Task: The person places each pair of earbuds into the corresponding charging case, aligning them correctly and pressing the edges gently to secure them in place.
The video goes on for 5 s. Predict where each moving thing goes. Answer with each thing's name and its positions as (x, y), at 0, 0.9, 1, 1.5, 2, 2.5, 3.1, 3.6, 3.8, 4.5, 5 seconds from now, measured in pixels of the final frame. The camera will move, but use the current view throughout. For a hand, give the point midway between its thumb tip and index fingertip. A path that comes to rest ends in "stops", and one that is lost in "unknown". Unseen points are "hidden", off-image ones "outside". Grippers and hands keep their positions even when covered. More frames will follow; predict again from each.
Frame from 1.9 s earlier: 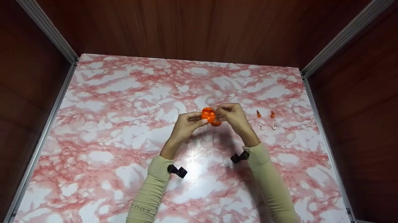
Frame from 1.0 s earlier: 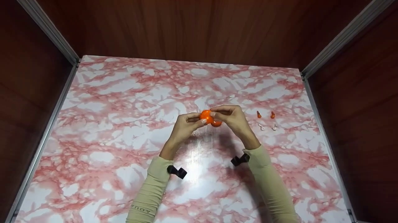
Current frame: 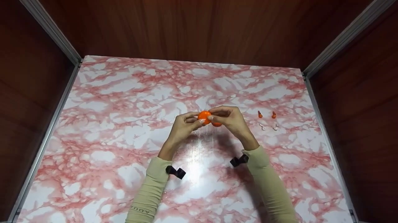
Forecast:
orange charging case: (205, 117) (195, 114) (193, 113) (183, 112) (173, 114) (165, 119) (162, 119) stops
left hand: (207, 115) (196, 110) (193, 109) (183, 107) (172, 110) (166, 113) (162, 113) (161, 113) (161, 113) (161, 114) (160, 109)
right hand: (211, 113) (202, 109) (200, 109) (190, 107) (180, 111) (172, 114) (169, 114) (169, 113) (169, 114) (169, 114) (176, 108)

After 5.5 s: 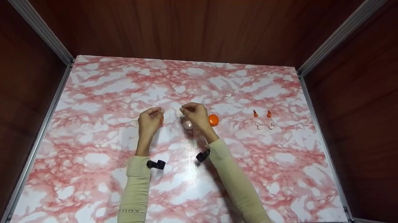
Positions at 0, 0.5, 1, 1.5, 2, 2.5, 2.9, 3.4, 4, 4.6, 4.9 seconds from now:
pale pink charging case: (188, 125) (188, 125) (188, 125) (188, 125) (189, 125) (189, 122) (192, 117) (194, 116) (197, 120) stops
left hand: (166, 108) (178, 111) (185, 116) (188, 119) (189, 120) (189, 118) (192, 114) (196, 114) (199, 118) stops
right hand: (184, 107) (194, 112) (199, 116) (197, 120) (195, 121) (196, 118) (198, 114) (200, 113) stops

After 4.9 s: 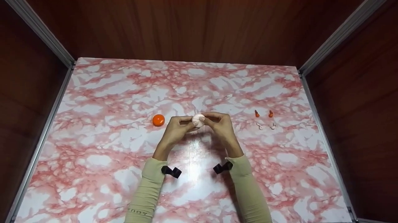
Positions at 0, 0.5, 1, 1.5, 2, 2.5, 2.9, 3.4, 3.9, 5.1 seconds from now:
pale pink earbud: (260, 126) (260, 126) (260, 126) (260, 126) hidden hidden hidden hidden hidden (249, 122)
right hand: (204, 114) (206, 112) (208, 110) (213, 110) (233, 108) (245, 116) (254, 119) (263, 124) (263, 127) (251, 123)

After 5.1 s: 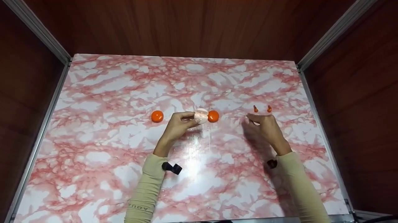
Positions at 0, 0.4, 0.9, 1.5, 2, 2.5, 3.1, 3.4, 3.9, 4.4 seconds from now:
pale pink charging case: (201, 116) (201, 115) (202, 116) (203, 118) (205, 119) (207, 123) (208, 125) (209, 125) (210, 125) (209, 121)
pale pink earbud: (248, 117) (238, 118) (224, 118) (219, 120) (216, 121) (211, 119) (209, 121) (209, 121) (208, 121) hidden
left hand: (201, 116) (201, 115) (203, 116) (204, 117) (206, 118) (210, 121) stops
right hand: (250, 118) (240, 115) (229, 115) (223, 116) (220, 115) (213, 115) (209, 116) (210, 116) (210, 116) (216, 110)

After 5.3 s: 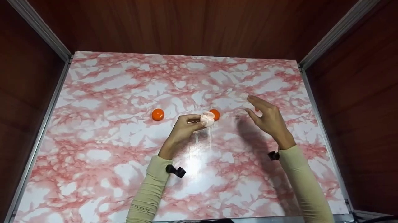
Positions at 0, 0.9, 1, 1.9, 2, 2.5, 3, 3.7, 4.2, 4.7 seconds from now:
pale pink earbud: hidden hidden hidden hidden hidden hidden (268, 116) (250, 114) (233, 114) (218, 117)
right hand: (249, 102) (274, 110) (275, 112) (275, 122) (276, 124) (275, 122) (270, 118) (252, 112) (236, 111) (223, 113)

